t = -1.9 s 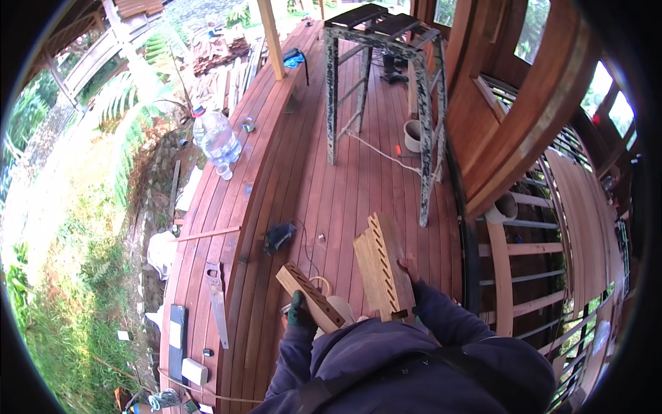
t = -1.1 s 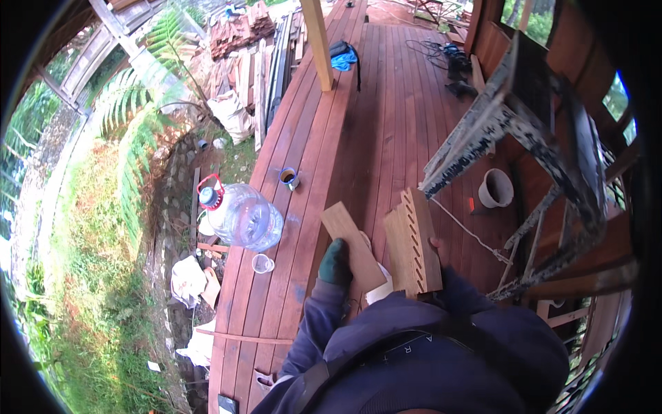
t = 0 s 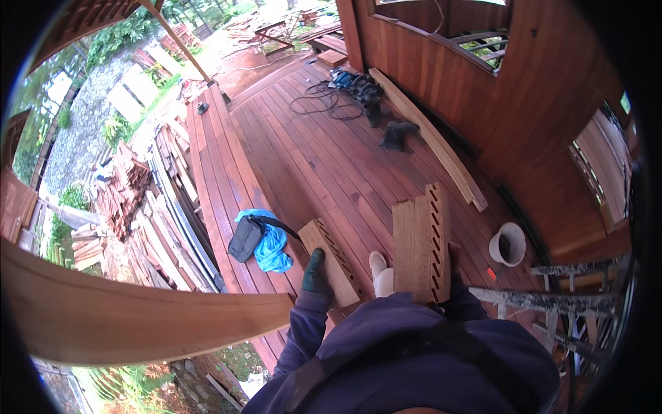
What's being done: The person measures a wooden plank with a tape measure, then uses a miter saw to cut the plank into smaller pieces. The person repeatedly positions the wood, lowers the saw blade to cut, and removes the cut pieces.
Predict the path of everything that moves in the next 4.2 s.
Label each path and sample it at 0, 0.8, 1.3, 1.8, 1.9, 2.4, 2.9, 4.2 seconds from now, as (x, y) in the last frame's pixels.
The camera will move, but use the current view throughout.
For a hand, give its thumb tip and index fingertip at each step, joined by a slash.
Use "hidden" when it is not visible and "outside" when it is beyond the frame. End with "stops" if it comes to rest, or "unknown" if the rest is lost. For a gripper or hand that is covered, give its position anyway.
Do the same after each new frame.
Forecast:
slotted wooden block: (330, 263) (249, 104) (242, 73) (236, 59) (231, 53) (238, 55) (229, 61) (209, 76)
stacked pair of wooden blocks: (416, 246) (303, 86) (291, 58) (272, 44) (276, 42) (272, 41) (257, 53) (215, 66)
slotted wooden block: (444, 243) (307, 70) (293, 47) (273, 35) (276, 32) (271, 33) (257, 47) (214, 62)
left hand: (317, 252)/(330, 247) (238, 100)/(251, 103) (235, 70)/(242, 73) (232, 58)/(235, 61) (227, 51)/(231, 54) (232, 55)/(238, 56) (226, 60)/(229, 62) (206, 77)/(207, 78)
right hand: (440, 239)/(420, 234) (312, 68)/(306, 74) (296, 48)/(292, 53) (275, 33)/(274, 39) (278, 32)/(277, 36) (274, 32)/(272, 37) (258, 45)/(258, 49) (214, 61)/(214, 65)

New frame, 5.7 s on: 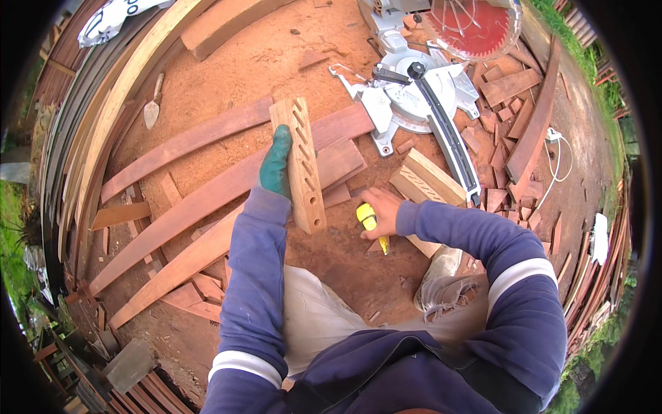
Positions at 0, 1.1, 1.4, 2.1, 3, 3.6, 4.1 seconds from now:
slotted wooden block: (299, 164) (320, 166) (279, 169) (265, 130) (274, 120) (268, 122) (274, 126)
yellow tape measure: (367, 216) (373, 154) (409, 170) (374, 180) (377, 174) (371, 173) (378, 175)
left hand: (280, 128)/(301, 130) (322, 131)/(321, 140) (275, 133)/(279, 143) (245, 121)/(251, 116) (245, 120)/(249, 109) (237, 124)/(244, 113) (248, 120)/(252, 111)
right hand: (365, 233)/(362, 202) (374, 158)/(356, 141) (396, 168)/(383, 164) (353, 159)/(359, 162) (363, 150)/(360, 148) (358, 150)/(357, 148) (364, 152)/(360, 148)

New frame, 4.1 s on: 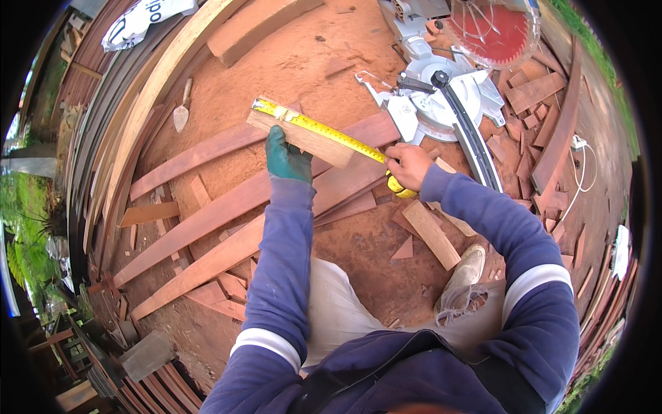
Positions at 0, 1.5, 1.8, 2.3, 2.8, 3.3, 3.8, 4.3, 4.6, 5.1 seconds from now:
slotted wooden block: (300, 135) (302, 136) (382, 203) (395, 239) (377, 242) stops
stacked pair of wooden blocks: (434, 230) (434, 230) (434, 230) (434, 230) (439, 224) (444, 228) (449, 209) stops
yellow tape measure: (400, 185) (399, 186) (450, 175) (444, 269) (406, 288) stops
left hand: (275, 129)/(279, 119) (269, 129)/(278, 121) (373, 191)/(375, 179) (377, 244)/(380, 233) (427, 216)/(391, 214) (424, 208)/(407, 205) (404, 170)/(419, 171) (430, 170)/(438, 170) (443, 183)/(440, 176) (443, 183)/(440, 177)
right hand: (389, 161)/(385, 157) (385, 159)/(384, 157) (429, 151)/(425, 159) (429, 267)/(431, 254) (439, 229)/(444, 211) (453, 221)/(452, 207) (457, 206)/(445, 201) (440, 220)/(442, 191) (441, 221)/(435, 197) (441, 222)/(436, 198)

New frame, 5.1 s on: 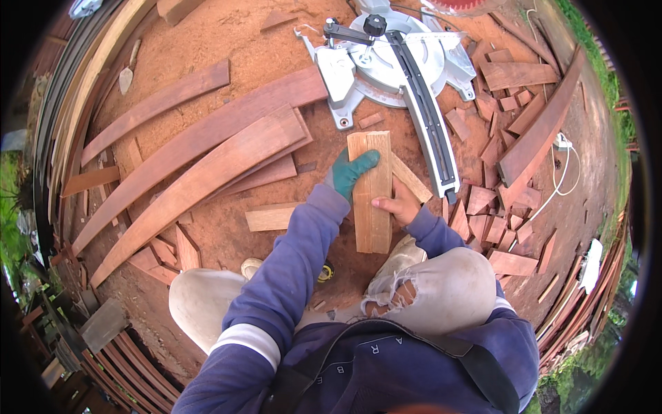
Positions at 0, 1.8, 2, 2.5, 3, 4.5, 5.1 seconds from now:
slotted wooden block: (276, 216) (276, 216) (276, 216) (276, 216) (333, 225) outside hidden
stacked pair of wooden blocks: (371, 191) (361, 235) (378, 196) (324, 148) (225, 209) hidden outside
left hand: (374, 154)/(376, 146) (383, 210)/(390, 205) (378, 197)/(370, 177) (319, 166)/(305, 127) (214, 216)/(225, 202) outside outside
right hand: (372, 201)/(373, 171) (396, 224)/(380, 181) (420, 182)/(416, 155) (380, 156)/(373, 144) (338, 243)/(341, 208) outside outside

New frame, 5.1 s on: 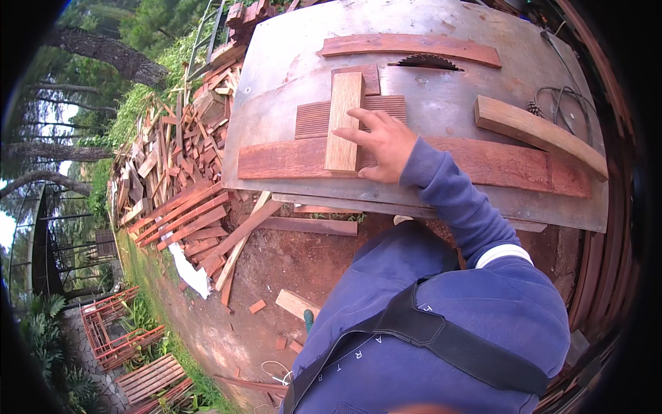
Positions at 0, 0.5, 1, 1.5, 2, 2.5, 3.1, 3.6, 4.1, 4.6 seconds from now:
slotted wooden block: (344, 122) (343, 90) (347, 99) (328, 122) (333, 140) (329, 83) (301, 364) (356, 406) (383, 395) (380, 394)
stacked pair of wooden blocks: (298, 305) (323, 323) (329, 325) (339, 341) (369, 362) (389, 374) outside outside outside outside
left hand: (287, 314)/(294, 308) (310, 325)/(316, 323) (310, 322)/(315, 320) (328, 340)/(333, 337) (377, 348)/(383, 346) (394, 373)/(401, 367) outside/(386, 413) outside outside/(397, 409) outside
right hand: (366, 164)/(340, 129) (337, 172)/(325, 157) (332, 175)/(323, 163) (359, 137)/(345, 123) (368, 118)/(349, 98) (333, 84)/(344, 59) (301, 353)/(301, 350) (352, 400)/(348, 395) (375, 390)/(378, 391) (376, 399)/(378, 399)

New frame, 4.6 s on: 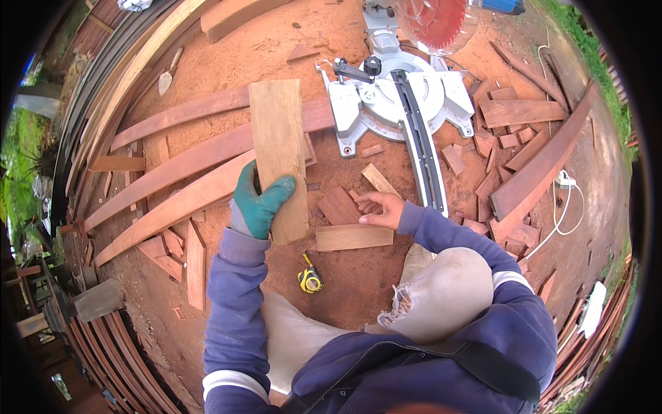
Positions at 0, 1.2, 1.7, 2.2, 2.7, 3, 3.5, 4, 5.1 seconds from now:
stacked pair of wooden blocks: (279, 160) (408, 147) (403, 149) (405, 149) (405, 151) (405, 150) (398, 137) (378, 92) (387, 87)
miter saw clamp with black knob: (358, 69) (364, 69) (351, 73) (354, 66) (353, 72) (355, 63) (353, 41) stops
left hand: (290, 179)/(278, 162) (358, 85)/(359, 78) (339, 85)/(343, 80) (340, 84)/(346, 76) (343, 86)/(351, 79) (342, 80)/(350, 71) (321, 54)/(298, 44) (337, 119)/(330, 108) (352, 107)/(343, 101)
right hand: (363, 222)/(356, 201) (428, 142)/(423, 137) (420, 147)/(419, 137) (420, 151)/(422, 135) (419, 153)/(421, 138) (419, 152)/(423, 136) (415, 135)/(415, 132) (396, 88)/(391, 96) (431, 91)/(431, 87)

